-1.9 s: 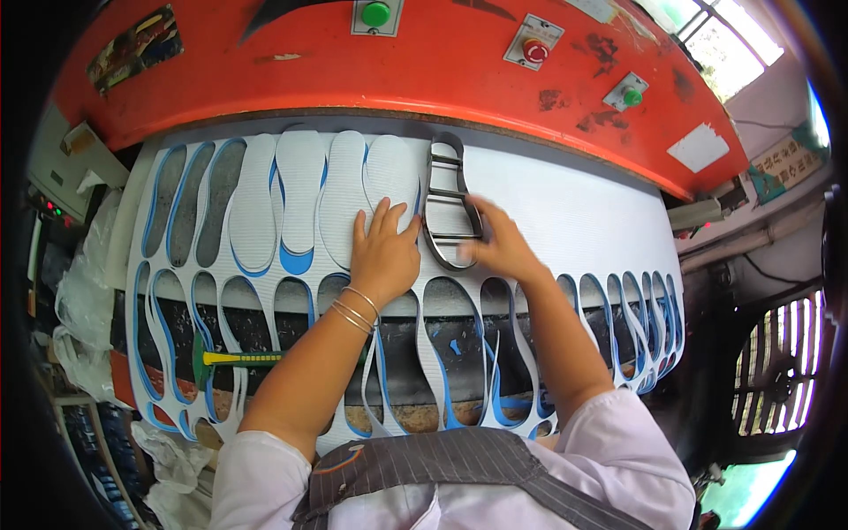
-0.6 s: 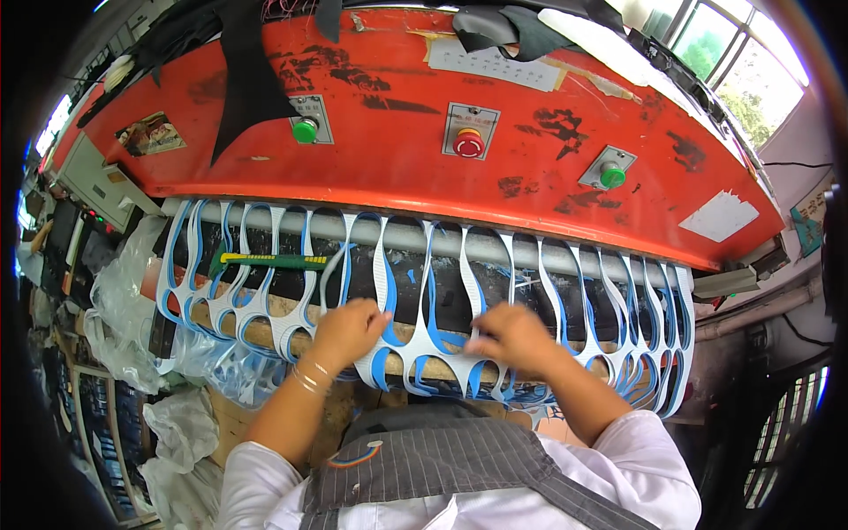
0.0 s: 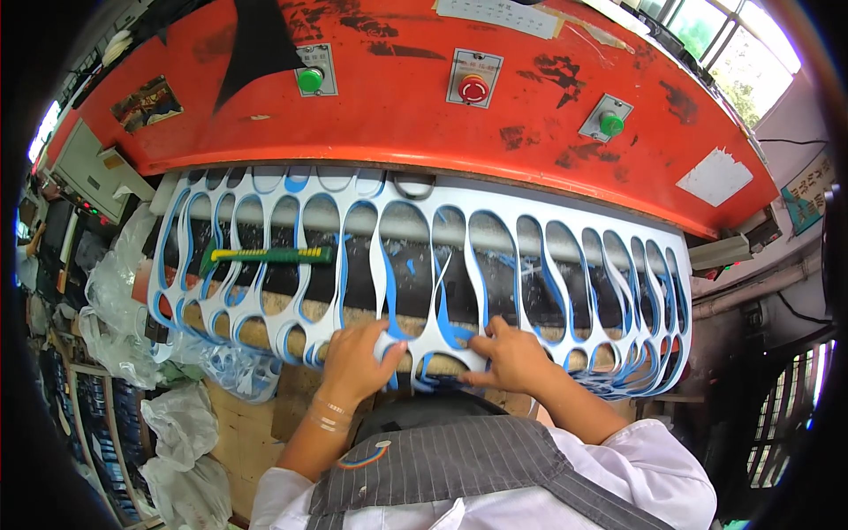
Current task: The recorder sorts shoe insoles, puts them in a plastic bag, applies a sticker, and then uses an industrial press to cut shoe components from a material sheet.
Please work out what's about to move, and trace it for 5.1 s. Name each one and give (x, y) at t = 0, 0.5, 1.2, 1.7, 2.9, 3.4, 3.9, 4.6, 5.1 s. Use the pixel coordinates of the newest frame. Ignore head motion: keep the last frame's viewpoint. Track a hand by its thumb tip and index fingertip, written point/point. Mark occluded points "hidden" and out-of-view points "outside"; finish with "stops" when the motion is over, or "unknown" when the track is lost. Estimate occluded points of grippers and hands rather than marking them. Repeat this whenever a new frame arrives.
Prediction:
metal sole-shaped cutting die: (413, 183) (419, 194) (489, 131) (459, 187) hidden (449, 164) (455, 173) (443, 166) (487, 156)
white and blue material sheet: (424, 238) (412, 247) (412, 247) (425, 245) (427, 219) (429, 220) stops
left hand: (401, 347)/(386, 325) (433, 247)/(421, 245) (443, 206)/(440, 181) (431, 175)/(434, 154) (384, 274)/(370, 282) (395, 295)/(376, 302) (471, 233)/(453, 217) (440, 215)/(427, 190) (445, 176)/(444, 162)
right hand: (465, 380)/(474, 347) (425, 181)/(397, 161) (501, 118)/(505, 118) (455, 257)/(472, 205) (482, 289)/(496, 276) (455, 320)/(495, 307) (466, 183)/(450, 170) (433, 173)/(428, 168) (481, 139)/(499, 139)

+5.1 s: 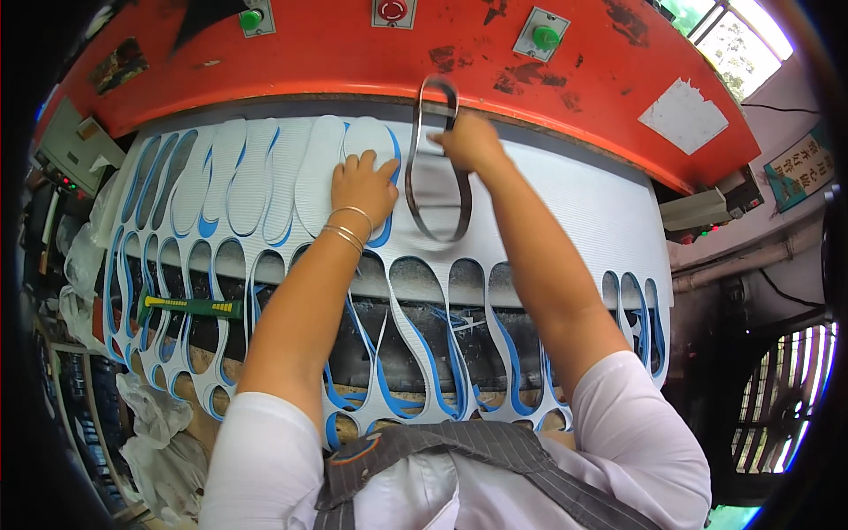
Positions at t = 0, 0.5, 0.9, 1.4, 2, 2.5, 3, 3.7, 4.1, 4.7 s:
metal sole-shaped cutting die: (439, 162) (432, 190) (431, 199) hidden hidden (414, 172) (405, 171) (460, 169) (457, 175) (457, 200)
white and blue material sheet: (384, 254) (391, 267) (385, 253) (365, 230) (382, 236) (377, 237) (377, 237) (377, 237) (390, 240) (364, 239)
left hand: (392, 192)/(390, 175) (392, 224)/(399, 199) (379, 198)/(380, 176) (274, 163)/(271, 182) (409, 324)/(389, 323) (426, 258)/(416, 242) (417, 228)/(410, 201) (417, 147)/(422, 128) (414, 155)/(421, 134) (181, 75)/(187, 88)
right hand: (430, 142)/(451, 140) (431, 267)/(448, 218) (439, 253)/(466, 184) (533, 186)/(542, 191) (444, 353)/(459, 324) (437, 227)/(438, 205) (380, 162)/(370, 154) (467, 154)/(488, 139) (441, 253)/(460, 199) (542, 100)/(567, 101)

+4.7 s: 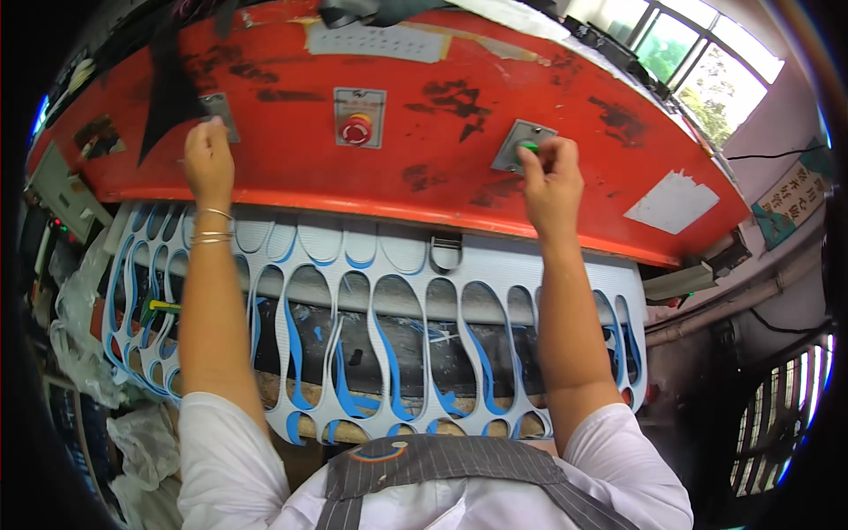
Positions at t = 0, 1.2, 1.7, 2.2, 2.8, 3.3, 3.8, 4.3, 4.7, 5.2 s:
metal sole-shaped cutting die: (445, 249) (445, 249) (441, 238) (397, 204) (559, 320) (594, 338) (466, 251) (493, 253) (500, 256) hidden
white and blue material sheet: (371, 281) (366, 280) (350, 277) (350, 277) (350, 277) (350, 277) (350, 277) (390, 305) (395, 284) (395, 284)
left hand: (217, 119)/(220, 132) (455, 415)/(439, 409) (452, 293)/(428, 287) (370, 255)/(360, 222) (368, 201)/(375, 182) (371, 224)/(380, 204) (420, 268)/(426, 247) (448, 290)/(456, 265) (325, 179)/(302, 153) (263, 180)/(213, 166)
right hand: (521, 154)/(543, 153) (485, 430)/(472, 396) (431, 247)/(420, 243) (378, 186)/(381, 184) (558, 299)/(549, 319) (593, 325)/(592, 337) (457, 221)/(472, 216) (479, 316)/(495, 276) (495, 274)/(525, 223) (516, 272)/(537, 265)

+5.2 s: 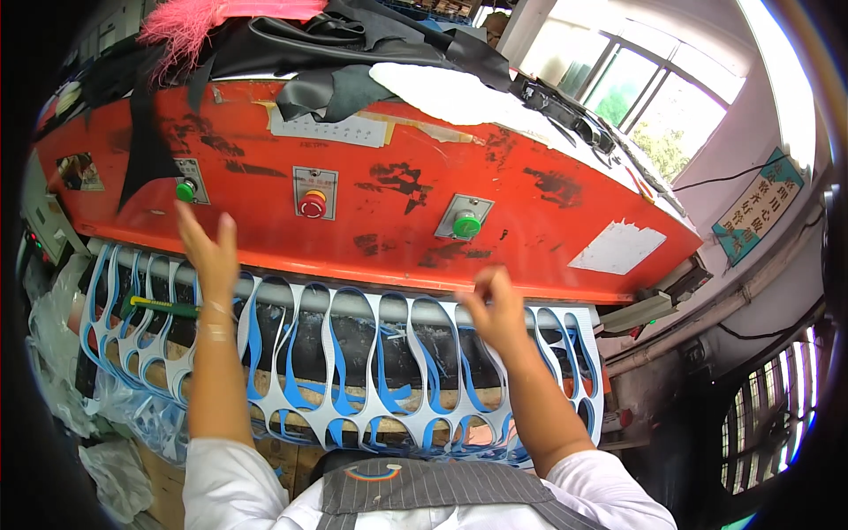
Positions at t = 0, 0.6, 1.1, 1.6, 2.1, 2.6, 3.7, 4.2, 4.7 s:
metal sole-shaped cutting die: hidden hidden (407, 286) (405, 290) (447, 293) (454, 298) hidden (442, 298) (426, 295)
white and blue material sheet: (344, 318) (348, 314) (371, 341) (371, 341) (371, 341) (379, 345) (354, 363) (381, 356) (378, 344)
left hand: (224, 215)/(180, 200) (408, 388)/(385, 390) (422, 340)/(412, 329) (411, 340)/(388, 306) (407, 275)/(411, 257) (416, 274)/(420, 258) (342, 397)/(343, 381) (424, 423)/(410, 426) (435, 341)/(419, 332)
right hand: (455, 295)/(476, 287) (435, 409)/(457, 381) (424, 302)/(408, 277) (387, 287)/(385, 279) (459, 274)/(468, 270) (451, 361)/(460, 317) (460, 416)/(476, 403) (441, 445)/(456, 418) (436, 305)/(427, 295)

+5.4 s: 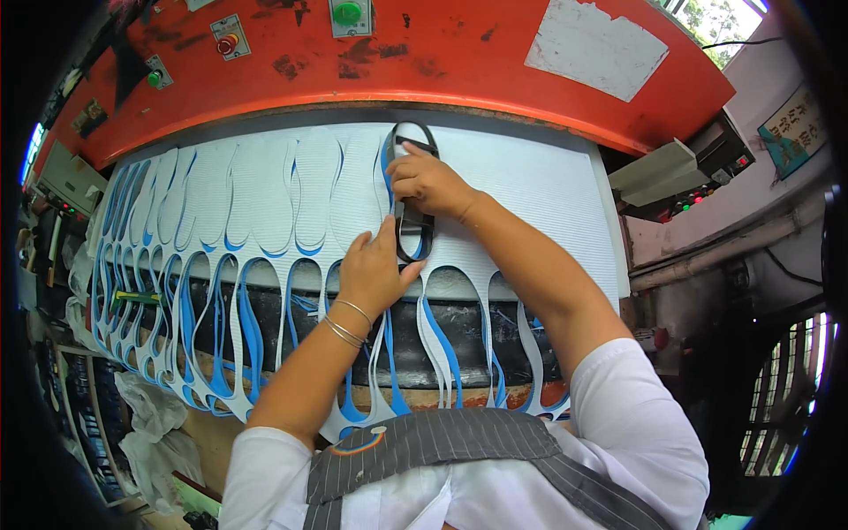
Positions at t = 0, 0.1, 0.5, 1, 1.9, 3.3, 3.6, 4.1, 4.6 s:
metal sole-shaped cutting die: (413, 193) (422, 185) (491, 171) (466, 198) hidden (483, 159) (490, 175) (550, 154) (567, 227)
white and blue material sheet: (338, 262) (338, 262) (338, 262) (346, 265) (342, 241) stops
left hand: (420, 265)/(386, 214) (425, 261)/(396, 203) (437, 216)/(433, 192) (427, 242)/(434, 216) (144, 139)/(127, 128) (471, 226)/(469, 215) (483, 226)/(476, 220) (488, 269)/(447, 248) (475, 194)/(466, 182)
right hand: (406, 198)/(404, 200) (417, 196)/(414, 196) (494, 148)/(500, 154) (467, 286)/(486, 229) (345, 49)/(371, 34) (467, 172)/(456, 157) (452, 169)/(444, 160) (565, 135)/(566, 127) (577, 202)/(571, 193)

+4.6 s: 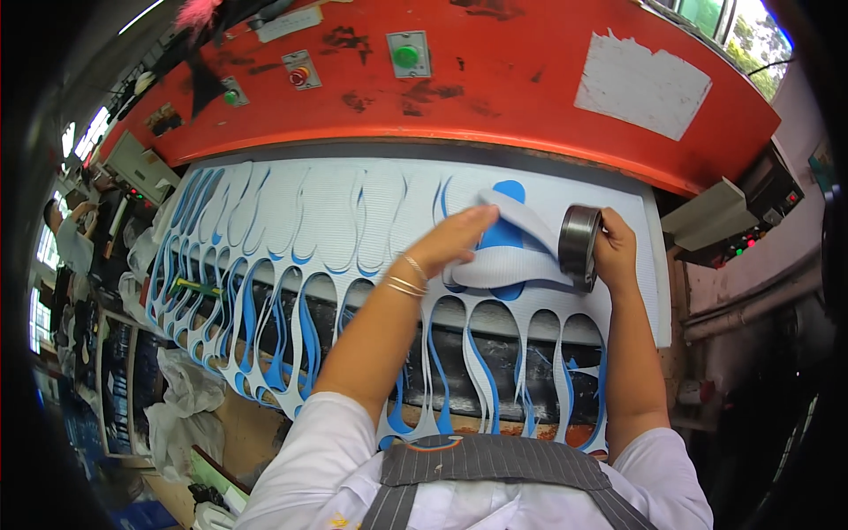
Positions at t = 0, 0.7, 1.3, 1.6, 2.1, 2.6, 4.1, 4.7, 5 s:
metal sole-shaped cutting die: (579, 246) (624, 238) (610, 262) (608, 268) (617, 270) (622, 276) (579, 238) (536, 230) (537, 223)
white and blue material sheet: (364, 278) (364, 278) (364, 278) (364, 278) (364, 278) (364, 278) (364, 278) (364, 278) (406, 281)
white cut insole: (519, 223) (500, 231) (503, 207) (498, 233) (496, 244) (496, 244) (496, 244) (492, 227) (492, 217)
left hand: (491, 209)/(486, 210) (498, 259)/(514, 211) (516, 228)/(468, 192) (506, 218)/(467, 175) (417, 202)/(377, 178) (352, 220)/(317, 205) (482, 244)/(492, 223) (497, 223)/(503, 199) (501, 215)/(507, 190)
right hand: (588, 225)/(583, 216) (638, 218)/(639, 218) (633, 245)/(634, 244) (631, 252)/(632, 252) (638, 254)/(640, 253) (642, 262)/(644, 260) (559, 301)/(586, 261) (530, 304)/(548, 256) (528, 297)/(548, 248)

